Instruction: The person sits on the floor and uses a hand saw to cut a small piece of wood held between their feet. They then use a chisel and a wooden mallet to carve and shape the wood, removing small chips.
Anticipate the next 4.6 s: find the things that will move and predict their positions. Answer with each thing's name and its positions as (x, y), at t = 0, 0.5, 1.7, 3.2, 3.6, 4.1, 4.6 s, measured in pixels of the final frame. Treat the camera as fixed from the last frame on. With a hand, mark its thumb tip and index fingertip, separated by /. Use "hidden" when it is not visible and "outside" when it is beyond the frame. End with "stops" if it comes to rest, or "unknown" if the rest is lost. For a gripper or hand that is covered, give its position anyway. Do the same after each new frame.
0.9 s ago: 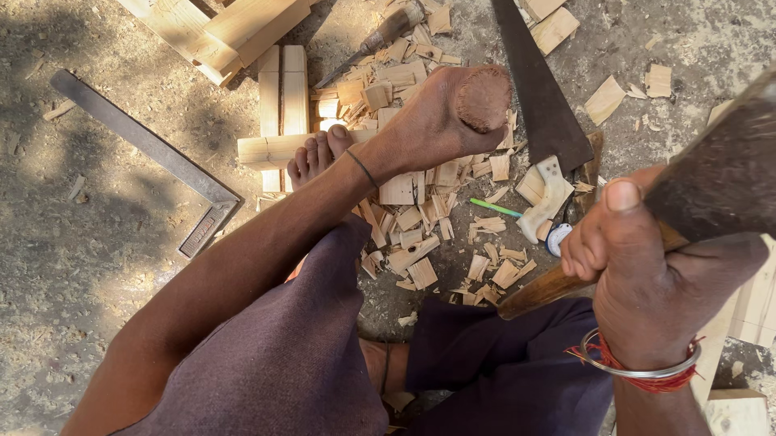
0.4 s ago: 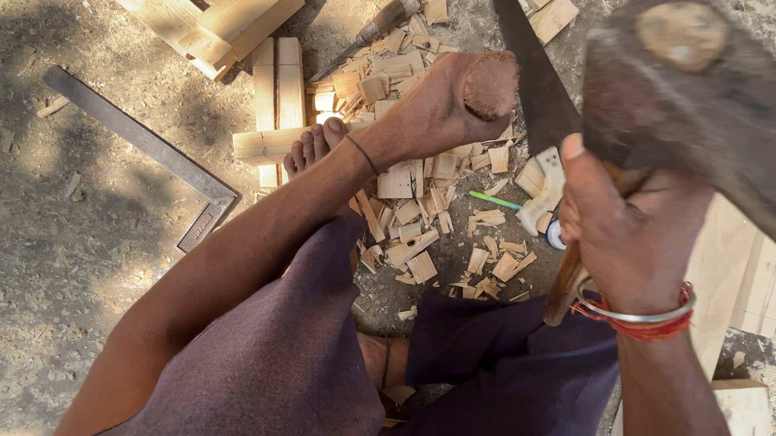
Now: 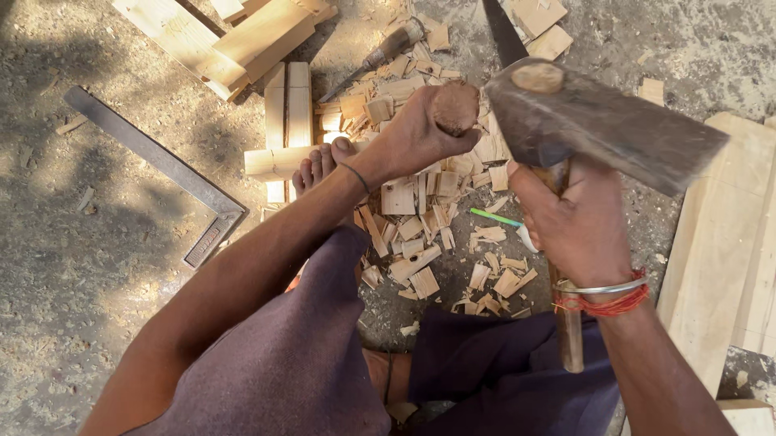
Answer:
wide chisel with round wooden handle: (453, 109) (469, 109) (452, 103) (465, 127) (435, 61) (440, 57) (418, 66)
iron adze hammer with wooden handle: (555, 151) (677, 201) (583, 152) (612, 244) (624, 249) (635, 249) (631, 246)
left hand: (486, 144)/(477, 131) (491, 142)/(481, 127) (471, 138)/(448, 95) (478, 157)/(464, 131) (474, 78)/(452, 81) (497, 67)/(472, 70) (460, 87)/(441, 64)
right hand: (518, 169)/(530, 194) (611, 173)/(598, 213) (533, 151)/(534, 160) (553, 211)/(559, 237) (573, 213)/(576, 237) (585, 211)/(586, 236) (586, 206)/(588, 232)

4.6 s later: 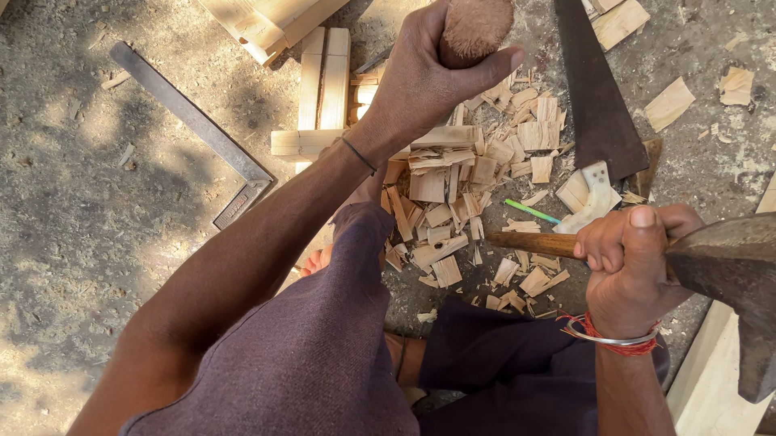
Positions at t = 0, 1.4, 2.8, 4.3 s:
wide chisel with round wooden handle: (470, 36) (488, 39) (432, 19) (458, 46)
iron adze hammer with wooden handle: (691, 260) (741, 226) (651, 257) (672, 264)
left hand: (516, 64)/(497, 36) (515, 74)/(508, 41) (480, 44)/(461, 34) (499, 79)/(480, 45)
right hand: (644, 210)/(641, 239) (766, 51)/(721, 117) (572, 215)/(579, 242) (606, 217)/(599, 254)

